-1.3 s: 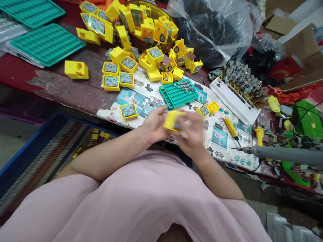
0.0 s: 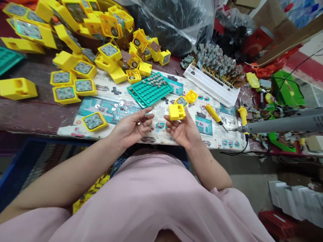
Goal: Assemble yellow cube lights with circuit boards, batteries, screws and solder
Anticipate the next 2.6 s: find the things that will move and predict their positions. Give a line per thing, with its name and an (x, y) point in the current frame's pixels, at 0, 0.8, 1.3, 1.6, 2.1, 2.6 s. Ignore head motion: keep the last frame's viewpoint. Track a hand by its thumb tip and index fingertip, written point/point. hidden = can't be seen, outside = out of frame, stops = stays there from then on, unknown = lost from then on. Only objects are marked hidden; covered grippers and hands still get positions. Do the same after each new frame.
yellow cube light: (177, 112) (167, 128) (159, 123) (158, 129) (159, 129) (161, 130)
grey electric screwdriver: (287, 125) (287, 125) (287, 125) (262, 139) (267, 129) (219, 117)
left hand: (147, 115)/(151, 110) (154, 99)/(157, 94) (162, 130)/(162, 112) (156, 134)/(163, 120) (159, 136)/(159, 114) (159, 137)/(160, 119)
right hand: (185, 108)/(171, 113) (163, 137)/(164, 120) unknown

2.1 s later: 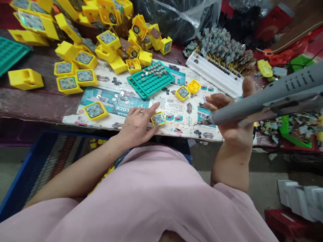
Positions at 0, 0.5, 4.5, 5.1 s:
grey electric screwdriver: (267, 99) (212, 92) (300, 99) (300, 99)
left hand: (159, 126)/(158, 104) (159, 127)/(160, 110) (146, 115)/(155, 113) (142, 118)/(144, 111)
right hand: (224, 122)/(246, 84) (198, 83)/(197, 96) (177, 131)/(176, 118) (151, 129)/(157, 110)

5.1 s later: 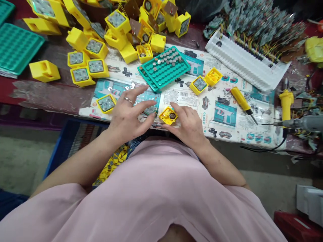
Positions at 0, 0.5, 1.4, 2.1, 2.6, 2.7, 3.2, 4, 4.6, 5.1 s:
yellow cube light: (107, 104) (107, 104) (108, 104) (125, 106) (143, 107) (144, 107) (144, 106) (145, 106) (140, 107) (142, 111)
yellow cube light: (169, 116) (169, 118) (162, 117) (166, 109) stops
yellow cube light: (199, 85) (199, 85) (199, 85) (199, 85) (200, 85) (200, 85) (198, 85) (196, 85) (188, 85) (188, 85)
left hand: (154, 114)/(156, 105) (165, 111)/(162, 113) (113, 106)/(113, 96) (125, 111)/(129, 103) (143, 110)/(147, 102) (143, 110)/(147, 101) (143, 111)/(148, 103) (143, 111)/(148, 103) (145, 115)/(143, 89) (147, 119)/(144, 86)
right hand: (163, 125)/(170, 104) (161, 124)/(170, 106) (161, 126)/(165, 107) (156, 104)/(148, 97) (202, 86)/(201, 77) (202, 86)/(200, 78) (208, 82)/(202, 74) (205, 89)/(199, 79) (148, 112)/(140, 100) (155, 110)/(143, 101)

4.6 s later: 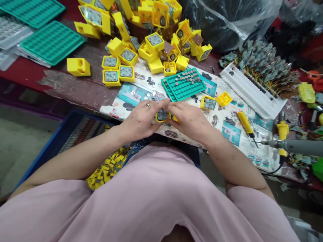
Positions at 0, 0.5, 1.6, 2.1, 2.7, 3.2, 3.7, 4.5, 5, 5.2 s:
yellow cube light: (163, 116) (164, 119) (162, 107) (162, 108) (161, 108) (163, 113) (162, 115) (159, 114) (143, 108) (146, 110)
yellow cube light: (175, 119) (175, 119) (175, 119) (175, 119) (175, 119) (175, 119) (175, 119) (175, 119) (182, 122) (199, 115)
left hand: (162, 122)/(169, 100) (164, 126)/(171, 99) (156, 102)/(167, 106) (155, 104)/(168, 108) (156, 106)/(163, 102) (163, 123)/(159, 95) (162, 125)/(157, 97) (159, 125)/(152, 96) (140, 105)/(149, 100) (142, 106)/(152, 105)
right hand: (166, 120)/(161, 108) (172, 119)/(162, 109) (172, 119)/(170, 105) (171, 121)/(168, 107) (171, 121)/(169, 105) (171, 121)/(168, 107) (169, 123)/(168, 108) (172, 120)/(176, 101) (178, 121)/(174, 114) (191, 115)/(188, 108)

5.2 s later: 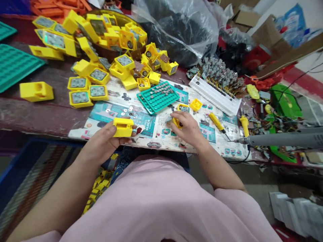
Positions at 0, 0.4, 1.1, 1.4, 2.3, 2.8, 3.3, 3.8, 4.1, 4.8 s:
yellow cube light: (123, 128) (126, 126) (135, 119) (134, 121) (134, 119) (140, 122) (142, 125) (141, 122) (141, 124) (133, 120)
yellow cube light: (177, 122) (190, 112) hidden hidden (190, 112) stops
left hand: (118, 124)/(129, 122) (122, 122)/(132, 118) (137, 119)/(136, 109) (137, 121)/(135, 110) (139, 123)/(139, 107) (145, 129)/(143, 116) (147, 132)/(146, 119) (146, 130)/(145, 116) (146, 131)/(146, 117) (136, 128)/(136, 114)
right hand: (170, 124)/(166, 117) (185, 115)/(180, 104) (163, 95)/(162, 95) (153, 97)/(150, 96) (146, 108)/(144, 108) (151, 121)/(144, 121) (152, 126)/(146, 125) (153, 124)/(146, 124) (149, 128)/(144, 128) (152, 92)/(152, 93)

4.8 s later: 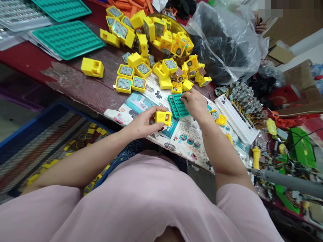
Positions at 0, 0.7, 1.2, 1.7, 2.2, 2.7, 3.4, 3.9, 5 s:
yellow cube light: (163, 118) (167, 122) (167, 123) (172, 122) (174, 123) (172, 128) (176, 136) (172, 137) (178, 135)
left hand: (165, 126)/(166, 113) (171, 128)/(171, 118) (172, 129)/(171, 119) (177, 132)/(174, 119) (177, 129)/(173, 115) (178, 128)/(174, 119) (164, 142)/(160, 142) (159, 138)/(155, 131) (167, 140)/(170, 140)
right hand: (181, 97)/(180, 98) (179, 122)/(173, 123) (174, 123)/(174, 119) (175, 123)/(172, 113) (178, 129)/(177, 120) (179, 132)/(176, 126) (186, 134)/(174, 129) (180, 137)/(172, 131) (176, 146)/(180, 126)

